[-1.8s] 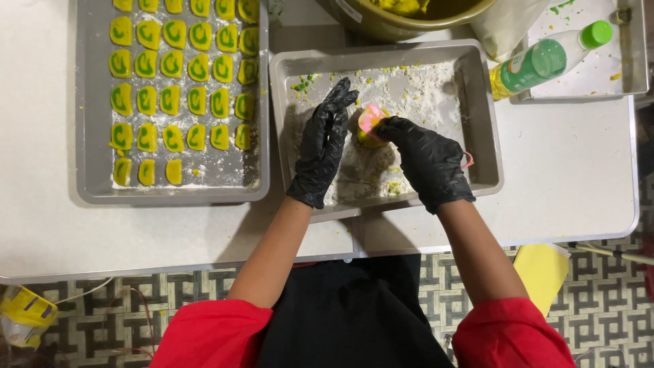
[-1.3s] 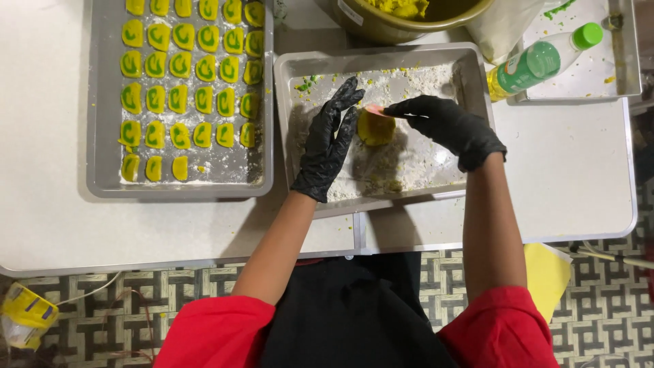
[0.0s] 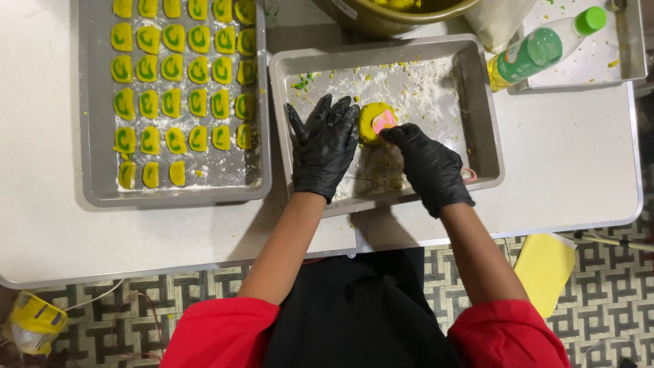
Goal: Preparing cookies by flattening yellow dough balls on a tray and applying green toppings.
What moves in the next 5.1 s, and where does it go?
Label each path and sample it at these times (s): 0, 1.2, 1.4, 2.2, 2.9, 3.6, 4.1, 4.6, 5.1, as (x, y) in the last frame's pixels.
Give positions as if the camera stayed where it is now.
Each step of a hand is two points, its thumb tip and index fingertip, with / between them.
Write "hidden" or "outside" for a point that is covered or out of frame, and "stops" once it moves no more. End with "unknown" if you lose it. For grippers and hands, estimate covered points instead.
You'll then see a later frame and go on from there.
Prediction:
pink spatula: (391, 130) (388, 136) (378, 145) (398, 138) (365, 144) (373, 140) (399, 132) (439, 119) (436, 123)
left hand: (354, 133)/(356, 108) (350, 137)/(355, 104) (355, 131)/(355, 102) (364, 149)/(345, 92) (361, 123)/(366, 96) (369, 137)/(345, 86) (370, 141)/(352, 102) (363, 135)/(335, 84) (363, 134)/(334, 85)
right hand: (404, 162)/(385, 133) (404, 157)/(392, 138) (382, 158)/(372, 140) (406, 148)/(402, 127) (381, 170)/(366, 150) (386, 154)/(379, 137) (404, 146)/(400, 125) (422, 148)/(426, 125) (369, 181)/(363, 146)

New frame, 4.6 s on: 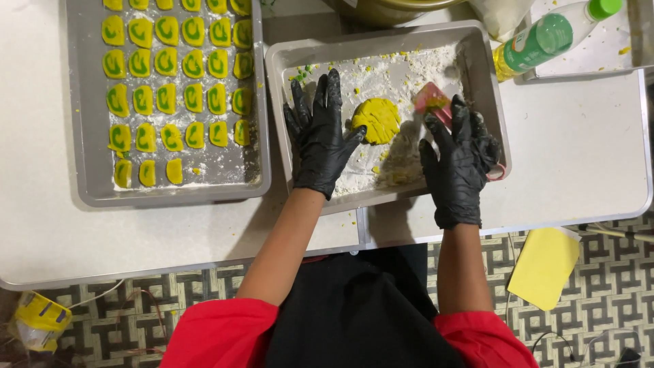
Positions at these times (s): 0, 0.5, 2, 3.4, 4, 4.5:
left hand: (364, 130)/(335, 78) (365, 129)/(334, 79) (347, 106)/(326, 72) (356, 121)/(360, 87) (370, 126)/(369, 91) (391, 145)/(394, 112)
right hand: (426, 142)/(429, 119) (370, 177)/(364, 141) (361, 169)/(355, 127) (376, 128)/(370, 98) (385, 127)/(378, 99) (434, 141)/(439, 120)

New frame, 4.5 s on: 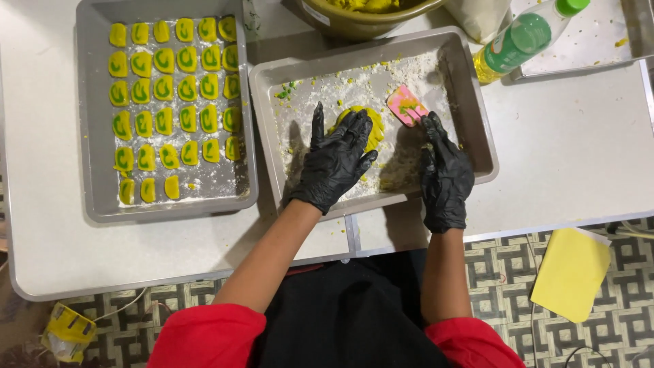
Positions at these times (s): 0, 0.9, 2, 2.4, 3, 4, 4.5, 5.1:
pink spatula: (418, 117) (418, 117) (427, 121) (440, 110) (387, 138) (367, 133) (371, 149) (378, 155)
left hand: (374, 153)/(374, 121) (379, 144)/(372, 109) (376, 139)/(372, 99) (341, 112)/(345, 79) (335, 123)/(348, 102) (340, 138)/(348, 113) (349, 131)/(349, 113) (353, 131)/(355, 107)
right hand: (415, 147)/(420, 125) (411, 147)/(420, 126) (437, 132)/(441, 116) (454, 132)/(455, 110) (407, 158)/(390, 135) (385, 156)/(368, 124) (385, 173)/(367, 143) (387, 168)/(374, 150)

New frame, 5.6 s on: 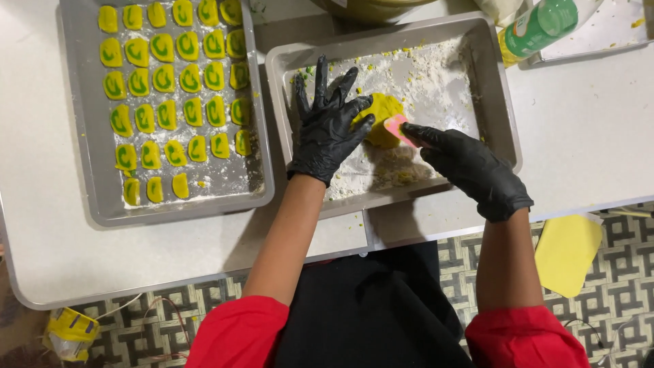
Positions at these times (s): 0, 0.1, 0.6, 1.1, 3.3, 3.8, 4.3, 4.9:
pink spatula: (408, 134) (423, 130) (442, 122) (454, 127) stops
yellow dough ball: (379, 119) (380, 118) (380, 117) (378, 114) (366, 113) (362, 113) (363, 114) (375, 112)
left hand: (374, 119)/(372, 97) (385, 128)/(381, 78) (381, 125)/(378, 84) (371, 116)/(372, 97) (324, 100)/(328, 55) (325, 98)/(330, 57) (326, 96)/(332, 59) (331, 95)/(332, 60)
right hand: (420, 147)/(412, 120) (425, 147)/(420, 119) (442, 142)/(445, 116) (394, 149)/(380, 123) (402, 107)/(379, 87) (374, 127)/(363, 100) (363, 134)/(356, 99) (349, 134)/(340, 109)

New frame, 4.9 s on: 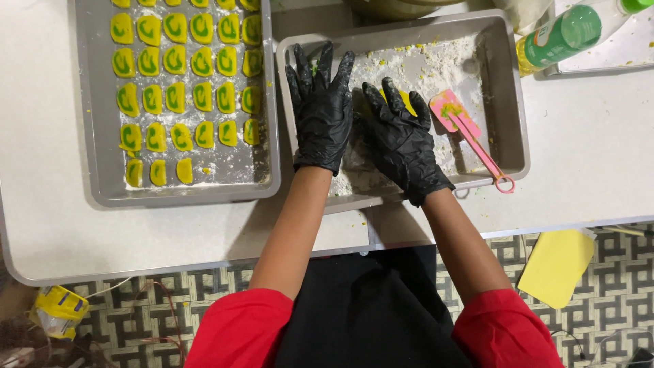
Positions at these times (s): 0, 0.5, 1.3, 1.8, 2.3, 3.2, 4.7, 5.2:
left hand: (346, 89)/(352, 54) (350, 89)/(351, 60) (339, 94)/(352, 56) (335, 92)/(352, 57) (341, 94)/(353, 59) (346, 92)/(353, 56) (398, 140)/(404, 106) (404, 140)/(411, 103)
right hand: (362, 131)/(355, 104) (367, 134)/(357, 116) (372, 150)/(368, 107) (380, 145)/(378, 104) (378, 161)/(365, 118) (367, 158)/(368, 111) (490, 123)/(493, 94) (458, 135)/(460, 115)

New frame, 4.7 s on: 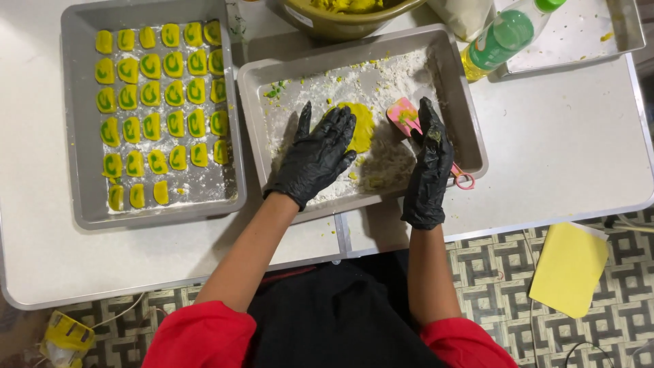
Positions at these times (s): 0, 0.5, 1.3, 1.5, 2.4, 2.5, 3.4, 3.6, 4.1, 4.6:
left hand: (355, 153)/(356, 120) (359, 152)/(361, 117) (374, 146)/(372, 110) (373, 147)/(372, 112) (378, 151)/(378, 114) (377, 151)/(380, 114) (382, 129)/(383, 129) (382, 139)/(385, 135) (369, 156)/(375, 127) (373, 157)/(371, 117)
right hand: (427, 128)/(426, 102) (419, 143)/(419, 125) (439, 155)/(442, 137) (439, 159)/(442, 141) (443, 167)/(448, 149) (443, 168)/(449, 151) (436, 151)/(446, 128) (442, 142)/(439, 116) stops

